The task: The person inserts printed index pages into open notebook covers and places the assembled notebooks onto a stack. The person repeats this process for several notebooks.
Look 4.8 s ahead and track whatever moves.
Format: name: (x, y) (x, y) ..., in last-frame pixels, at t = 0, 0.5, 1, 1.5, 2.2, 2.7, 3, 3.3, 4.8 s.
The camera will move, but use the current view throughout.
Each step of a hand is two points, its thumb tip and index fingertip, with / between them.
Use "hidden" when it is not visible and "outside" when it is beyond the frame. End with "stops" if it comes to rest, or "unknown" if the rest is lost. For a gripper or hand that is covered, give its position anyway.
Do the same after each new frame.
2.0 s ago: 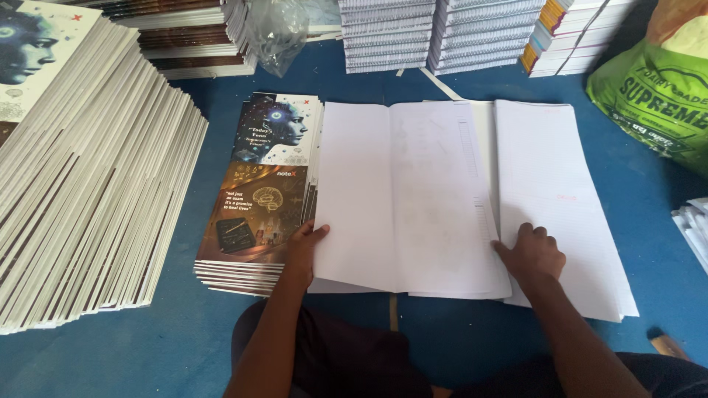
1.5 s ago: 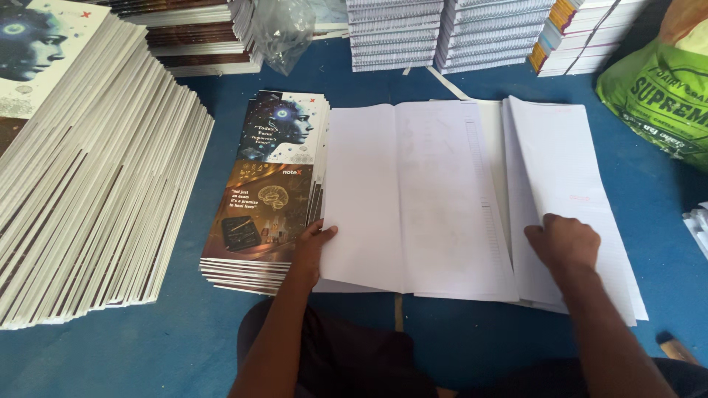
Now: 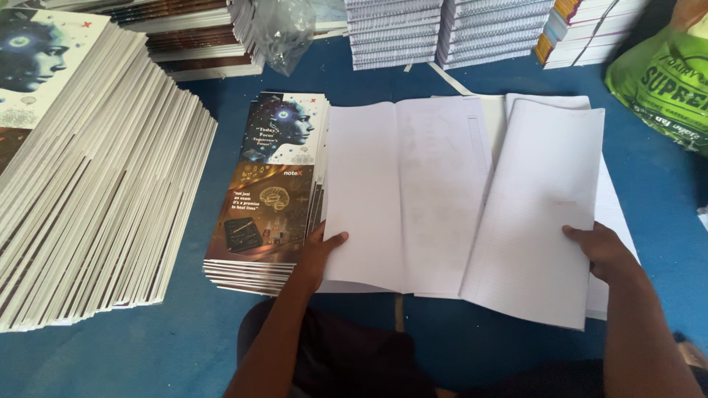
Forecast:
printed index sheet: (402, 197) (403, 196) (426, 190) (435, 196) stops
folded bundle of ruled pages: (535, 210) (516, 193) (477, 195) (484, 184) hidden hidden hidden hidden hidden
left hand: (347, 236)/(342, 222) (380, 219)/(377, 194) (432, 223)/(430, 233) (398, 215)/(370, 202) (389, 191)/(386, 178) (395, 182)/(387, 166) (393, 179)/(385, 164) (393, 177)/(385, 160) (406, 174)/(409, 174)
right hand: (563, 227)/(572, 229) (544, 205)/(551, 193) (480, 215)/(481, 207) (472, 214)/(470, 204) (464, 213)/(463, 200) (467, 210)/(462, 203) (470, 210)/(463, 206) (469, 212)/(461, 206) (469, 213)/(459, 215)

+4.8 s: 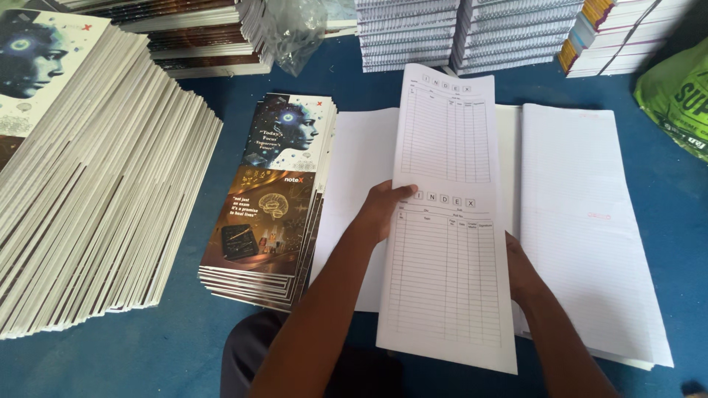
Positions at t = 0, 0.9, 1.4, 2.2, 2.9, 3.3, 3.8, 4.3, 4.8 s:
printed index sheet: (447, 208) (474, 191) (450, 230) (458, 225) (455, 229) (455, 231) (464, 223) (554, 197) (557, 190)
printed noteX notebook cover: (277, 175) (277, 175) (277, 175) (277, 175) (267, 182) (257, 180) (353, 190) (427, 193) (428, 193)
left hand: (413, 188)/(417, 187) (431, 171)/(438, 163) (422, 211)/(421, 210) (356, 212)/(358, 211) (310, 247)/(286, 230) (287, 221)/(285, 227) (345, 211)/(345, 210) (444, 239)/(437, 241) (450, 242)/(443, 262)
right hand: (479, 232)/(468, 232) (544, 219)/(495, 207) (469, 253)/(474, 250) (482, 245)/(489, 235) (478, 250)/(488, 240) (477, 250)/(486, 239) (486, 245)/(493, 232) (585, 226)/(587, 208) (584, 221)/(584, 203)

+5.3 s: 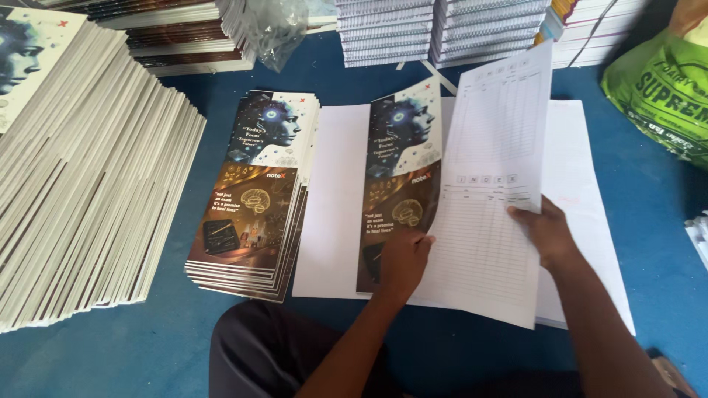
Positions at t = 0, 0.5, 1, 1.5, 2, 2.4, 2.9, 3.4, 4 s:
printed noteX notebook cover: (403, 181) (423, 190) (427, 182) (421, 178) (423, 178) (424, 178) (425, 176) (430, 175) (435, 174)
left hand: (432, 237)/(425, 249) (456, 263)/(446, 263) (383, 185)/(358, 168) (371, 187)/(372, 166) (372, 186)/(371, 167) (372, 186)/(372, 166) (374, 185)/(376, 165) (380, 189)/(381, 168) (387, 190)/(381, 172)
right hand: (509, 210)/(513, 196) (475, 219)/(473, 207) (474, 212)/(470, 199) (469, 211)/(462, 198) (468, 213)/(462, 202) (468, 217)/(463, 201) (467, 216)/(462, 200) (468, 219)/(462, 207) (469, 224)/(464, 215)

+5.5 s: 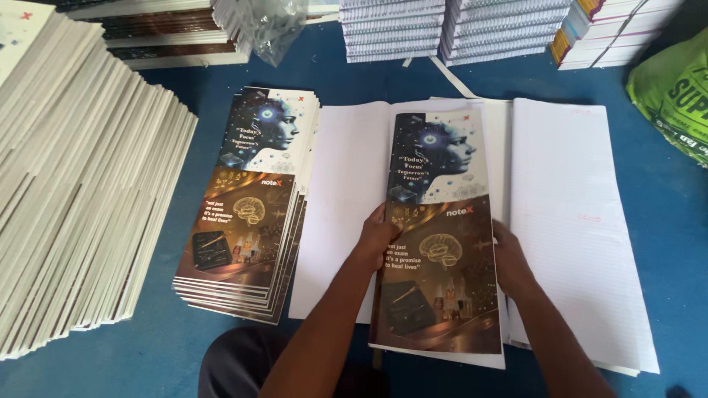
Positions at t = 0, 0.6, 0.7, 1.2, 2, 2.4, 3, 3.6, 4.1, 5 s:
printed noteX notebook cover: (438, 212) (411, 210) (392, 198) (159, 159) outside outside outside outside outside outside
left hand: (400, 227)/(398, 201) (371, 212)/(372, 179) (352, 202)/(355, 167) (136, 145)/(148, 132) outside outside outside outside outside outside
right hand: (477, 236)/(478, 216) (455, 229)/(455, 219) (441, 224)/(444, 214) (237, 177)/(251, 162) outside outside outside outside/(7, 128) outside outside

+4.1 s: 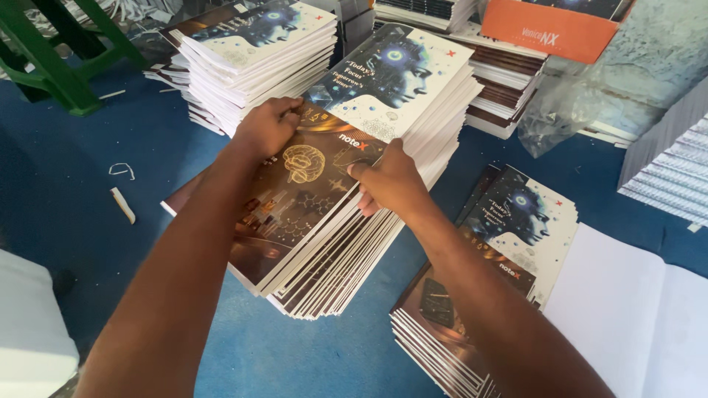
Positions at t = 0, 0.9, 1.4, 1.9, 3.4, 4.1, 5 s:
printed noteX notebook cover: (330, 135) (329, 138) (327, 141) (351, 119) stops
left hand: (295, 118)/(299, 102) (297, 127)/(297, 101) (302, 129)/(312, 119) (304, 138)/(305, 116) (520, 375)/(506, 343) (527, 386)/(546, 369) outside/(552, 387)
right hand: (354, 169)/(381, 161) (352, 181)/(391, 130) (353, 185)/(391, 133) (438, 195)/(454, 159) outside outside (606, 307)/(622, 300)

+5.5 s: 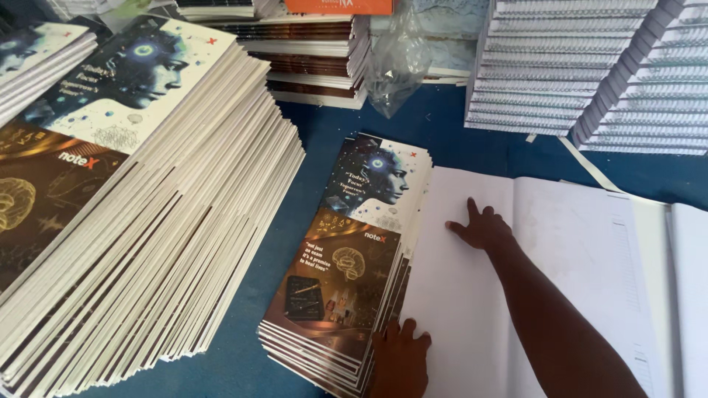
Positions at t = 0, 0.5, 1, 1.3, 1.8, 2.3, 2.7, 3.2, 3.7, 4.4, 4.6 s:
folded bundle of ruled pages: (695, 298) (695, 298) (695, 298) (695, 298) (695, 298) (695, 298) (695, 298) (695, 298) (695, 298) outside outside
left hand: (421, 359)/(426, 341) (416, 351)/(428, 332) (421, 346)/(434, 327) (417, 341)/(430, 322) (415, 333)/(426, 313) (422, 323)/(418, 303) (440, 318)/(414, 299) (448, 329)/(436, 326) (437, 320)/(422, 304) (435, 325)/(424, 310) (434, 326)/(421, 312)
right hand: (446, 225)/(471, 197) (460, 273)/(477, 239) (444, 361)/(454, 331) (422, 365)/(456, 331) (417, 376)/(460, 333) (429, 366)/(457, 332) (444, 348)/(454, 339) (468, 343)/(477, 324) (675, 395)/(697, 375) outside outside

